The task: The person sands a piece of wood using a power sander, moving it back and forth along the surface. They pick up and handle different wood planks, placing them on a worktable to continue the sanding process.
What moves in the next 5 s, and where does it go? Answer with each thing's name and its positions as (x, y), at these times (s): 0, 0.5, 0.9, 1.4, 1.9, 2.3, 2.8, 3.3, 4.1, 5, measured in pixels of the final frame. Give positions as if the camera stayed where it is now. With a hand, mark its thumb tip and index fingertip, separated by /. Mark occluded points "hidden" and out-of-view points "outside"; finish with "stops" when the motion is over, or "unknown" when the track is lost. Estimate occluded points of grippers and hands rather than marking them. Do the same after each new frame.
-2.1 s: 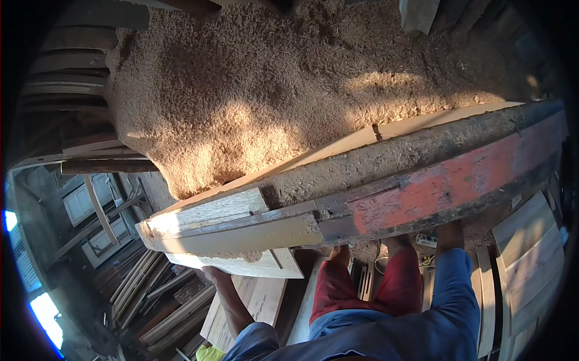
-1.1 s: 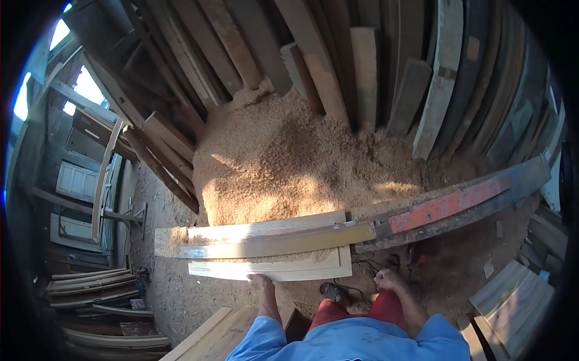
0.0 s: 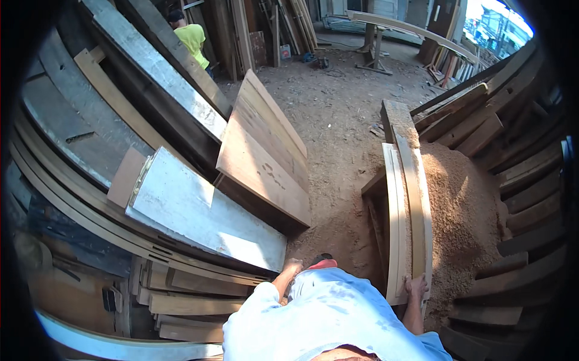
small grooved reddish-brown wood block: (127, 177) (127, 177) (131, 169) (151, 167) (278, 170) (323, 190) (371, 223) (363, 163) (358, 240) (364, 313)
left hand: (304, 259)/(303, 265) (274, 227)/(269, 228) (128, 177)/(109, 173) (150, 174)/(140, 170) (261, 170)/(283, 168) (333, 187)/(333, 182) (380, 212)/(378, 212) (372, 152)/(370, 154) (376, 238)/(369, 233) (375, 311)/(368, 303)
right hand: (408, 278)/(426, 274) (414, 278)/(426, 276) (413, 279)/(420, 278) (416, 277)/(420, 279) (414, 280)/(419, 280) (415, 241)/(426, 240) (416, 228)/(426, 230) (415, 229)/(424, 231) (415, 219)/(426, 223) (417, 219)/(427, 223)

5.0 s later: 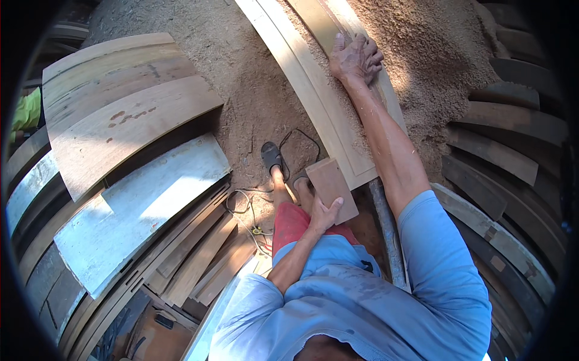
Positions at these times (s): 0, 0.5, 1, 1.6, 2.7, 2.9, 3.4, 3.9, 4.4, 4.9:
small grooved reddish-brown wood block: (332, 190) (239, 150) (261, 153) (314, 155) (257, 96) (261, 64) (237, 25) (218, 3) (257, 58) (302, 136)
left hand: (339, 195)/(327, 180) (229, 175)/(247, 125) (234, 151)/(269, 127) (316, 150)/(303, 139) (253, 84)/(251, 81) (258, 52)/(254, 52) (229, 9)/(226, 7) outside (251, 41)/(247, 37) (305, 119)/(286, 115)
right hand: (337, 37)/(361, 36) (338, 38)/(362, 36) (339, 38)/(363, 36) (338, 38)/(362, 37) (340, 41)/(362, 39) (343, 46)/(364, 43) (346, 57)/(365, 51) (346, 55)/(364, 48) (339, 47)/(361, 43) (338, 38)/(361, 39)

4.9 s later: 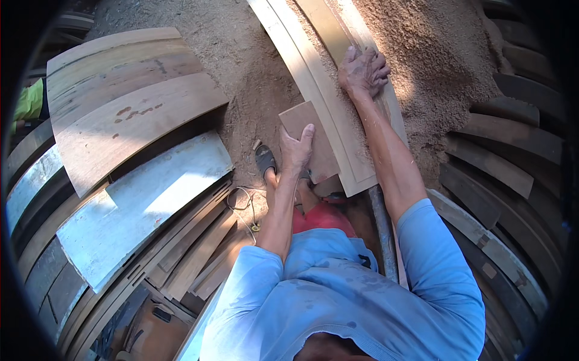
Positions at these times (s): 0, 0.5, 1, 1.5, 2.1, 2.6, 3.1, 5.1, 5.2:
small grooved reddish-brown wood block: (309, 142) (332, 177) (343, 190) (265, 161) (81, 272) (75, 281) (75, 281) hidden hidden
left hand: (313, 126)/(295, 119) (338, 165)/(317, 159) (348, 180)/(331, 175) (264, 149)/(250, 144) (78, 264)/(64, 267) (75, 239)/(62, 248) (295, 136)/(287, 123) (327, 112)/(330, 112) (325, 113)/(330, 112)
right hand: (350, 49)/(372, 51) (357, 45)/(379, 48) (363, 44)/(383, 44) (369, 41)/(385, 41) (379, 71)/(395, 68) (377, 105)/(401, 97) (373, 128)/(401, 118) (386, 225)/(403, 228) (387, 225)/(403, 229)

